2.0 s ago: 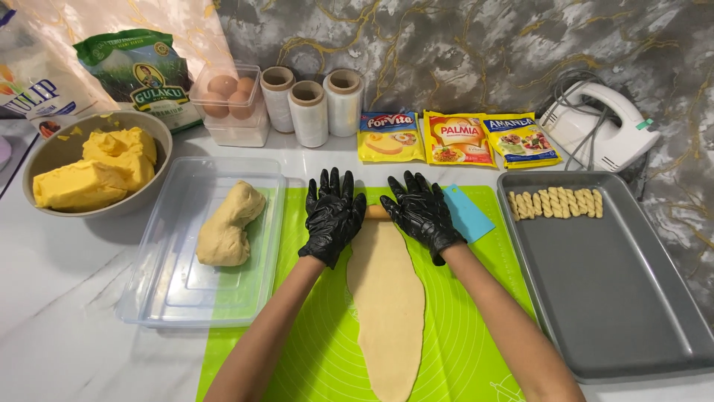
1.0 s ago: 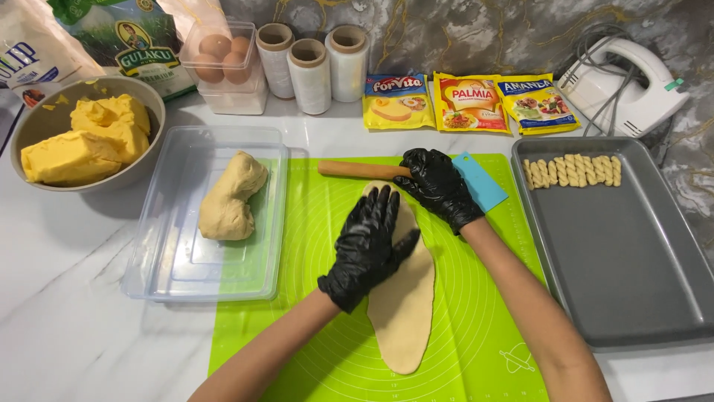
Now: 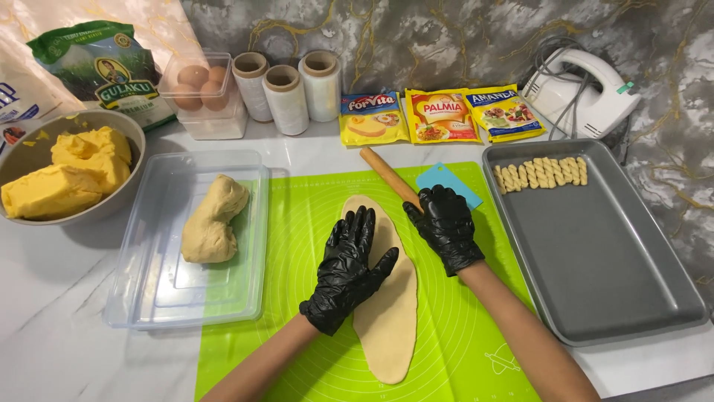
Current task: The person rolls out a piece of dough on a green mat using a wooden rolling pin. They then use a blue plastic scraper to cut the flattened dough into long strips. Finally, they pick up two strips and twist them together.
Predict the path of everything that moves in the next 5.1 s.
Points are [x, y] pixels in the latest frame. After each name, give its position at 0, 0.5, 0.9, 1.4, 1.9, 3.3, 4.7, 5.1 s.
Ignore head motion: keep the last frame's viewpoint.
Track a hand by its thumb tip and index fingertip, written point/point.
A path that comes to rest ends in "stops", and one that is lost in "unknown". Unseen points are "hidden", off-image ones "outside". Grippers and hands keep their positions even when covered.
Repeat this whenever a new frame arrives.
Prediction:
blue plastic dough scraper: [448, 188] [441, 186] [434, 183] [396, 217] [386, 215] [398, 210] [382, 213] [373, 201]
left hand: [394, 252]/[372, 212] [400, 252]/[377, 206] [369, 230]/[362, 198] [386, 235]/[372, 202] [388, 234]/[370, 200] [376, 232]/[371, 202] [383, 236]/[373, 202] [382, 236]/[371, 202]
right hand: [408, 214]/[427, 205] [427, 169]/[451, 151] [431, 182]/[454, 153] [394, 215]/[404, 181] [388, 214]/[391, 188] [398, 203]/[406, 175] [385, 210]/[391, 184] [380, 202]/[381, 169]

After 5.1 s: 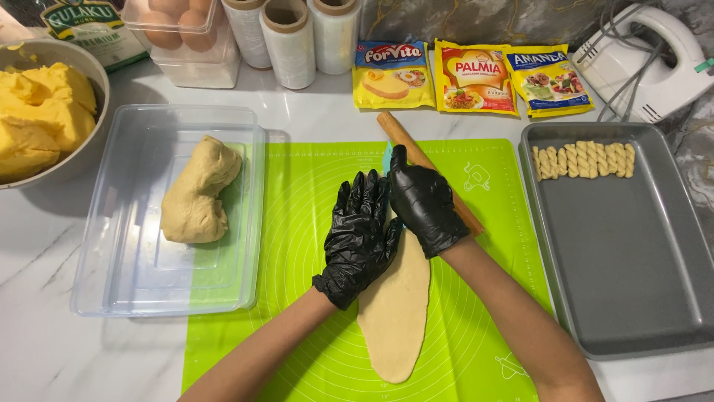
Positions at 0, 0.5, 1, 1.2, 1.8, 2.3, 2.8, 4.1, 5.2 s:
blue plastic dough scraper: [389, 181] [389, 184] [399, 203] [401, 209] [411, 244] [418, 267] [431, 303] [428, 252] [420, 252]
right hand: [396, 180]/[401, 141] [402, 174]/[419, 138] [411, 199]/[402, 190] [409, 206]/[409, 206] [407, 242]/[419, 242] [432, 274]/[426, 262] [433, 305]/[447, 276] [428, 249]/[441, 223] [421, 249]/[433, 218]

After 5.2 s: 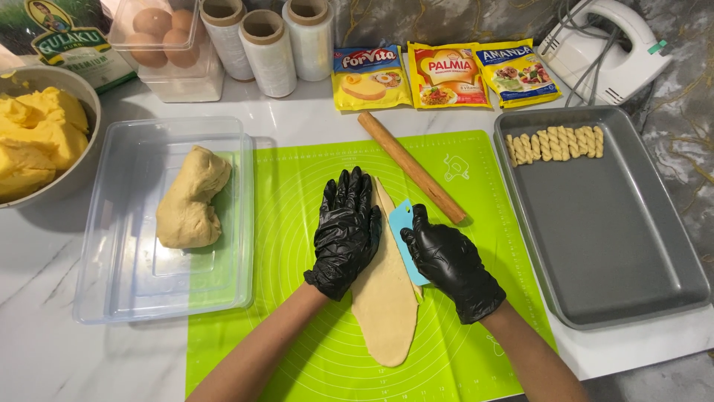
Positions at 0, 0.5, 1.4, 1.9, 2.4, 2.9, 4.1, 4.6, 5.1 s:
blue plastic dough scraper: [406, 241] [409, 240] [404, 249] [399, 234] [410, 269] [390, 215] [381, 186] [412, 280] [429, 245]
left hand: [377, 211]/[371, 177] [377, 211]/[370, 177] [377, 212]/[370, 177] [378, 213]/[370, 177] [376, 211]/[370, 177] [379, 209]/[365, 175] [385, 206]/[361, 173] [370, 210]/[362, 175] [357, 197]/[351, 164]
right hand: [406, 239]/[415, 209] [409, 242]/[417, 207] [408, 258]/[412, 227] [405, 243]/[408, 221] [414, 280]/[423, 271] [394, 201]/[411, 194] [385, 183]/[385, 154] [418, 284]/[423, 251] [428, 245]/[445, 209]

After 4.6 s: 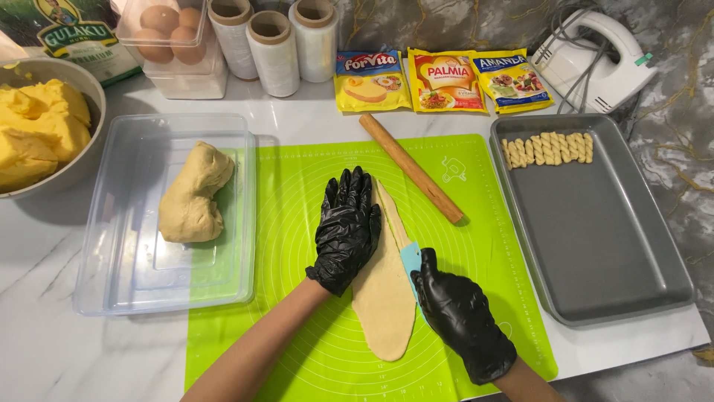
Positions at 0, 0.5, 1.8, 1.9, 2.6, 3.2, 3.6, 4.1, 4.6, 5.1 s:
blue plastic dough scraper: [414, 277] [430, 242] [374, 182] [371, 181] [366, 174] [370, 176] [374, 196] [381, 218] [388, 237] [395, 257]
left hand: [374, 208]/[366, 174] [361, 196]/[356, 164] [367, 199]/[362, 156] [369, 203]/[365, 164] stops
right hand: [420, 281]/[425, 249] [430, 243]/[447, 208] [366, 173]/[379, 139] [370, 176]/[372, 140] [377, 173]/[378, 138] [378, 175]/[383, 136] [373, 190]/[381, 169] [378, 217]/[386, 220] [395, 243]/[400, 243] [400, 271]/[403, 270]

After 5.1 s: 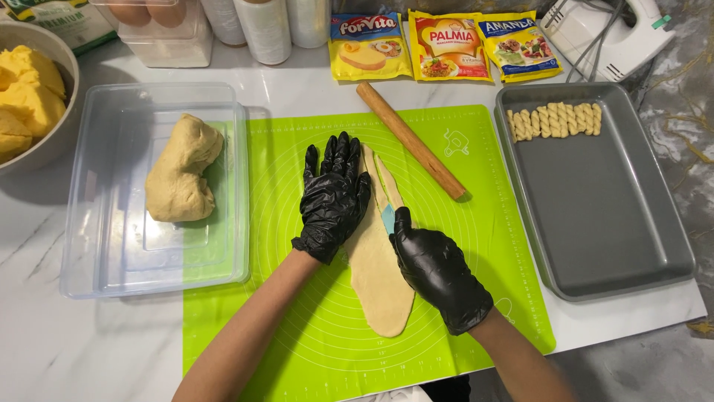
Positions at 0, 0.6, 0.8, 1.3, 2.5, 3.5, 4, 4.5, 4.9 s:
blue plastic dough scraper: [393, 236] [408, 271] [418, 299] [436, 280] [410, 251] [399, 242] [392, 228] [370, 163] [377, 128]
left hand: [368, 176]/[360, 141] [364, 176]/[356, 139] [364, 176]/[355, 139] [361, 174]/[356, 139] [368, 177]/[362, 142] [368, 179]/[358, 140] [374, 180]/[362, 142] [359, 176]/[350, 138] [347, 173]/[340, 136]
right hand: [398, 250]/[401, 248] [415, 280]/[417, 245] [423, 305]/[426, 268] [442, 291]/[451, 248] [411, 259]/[420, 221] [404, 249]/[406, 242] [392, 231]/[396, 217] [387, 140]/[386, 126] [379, 124]/[389, 82]

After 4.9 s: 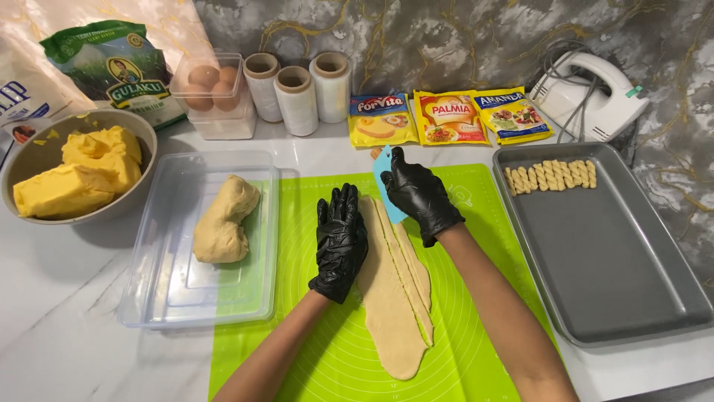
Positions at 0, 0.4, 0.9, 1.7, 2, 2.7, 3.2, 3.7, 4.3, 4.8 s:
blue plastic dough scraper: [389, 184] [381, 198] [373, 205] [369, 209] [363, 198] [362, 194] [372, 221] [388, 266] [405, 306] [413, 335]
left hand: [363, 223]/[357, 191] [367, 221]/[358, 190] [367, 220]/[361, 194] [368, 223]/[361, 194] [365, 223]/[359, 193] [383, 233]/[370, 197] [376, 230]/[370, 198] [373, 224]/[367, 195] [370, 221]/[362, 193] [369, 222]/[359, 195]
right hand: [390, 181]/[399, 147] [374, 190]/[387, 159] [368, 204]/[382, 163] [373, 211]/[372, 179] [368, 196]/[364, 170] [367, 195]/[365, 174] [378, 225]/[380, 209] [392, 270]/[395, 271] [415, 333]/[416, 319] [420, 358]/[421, 317]

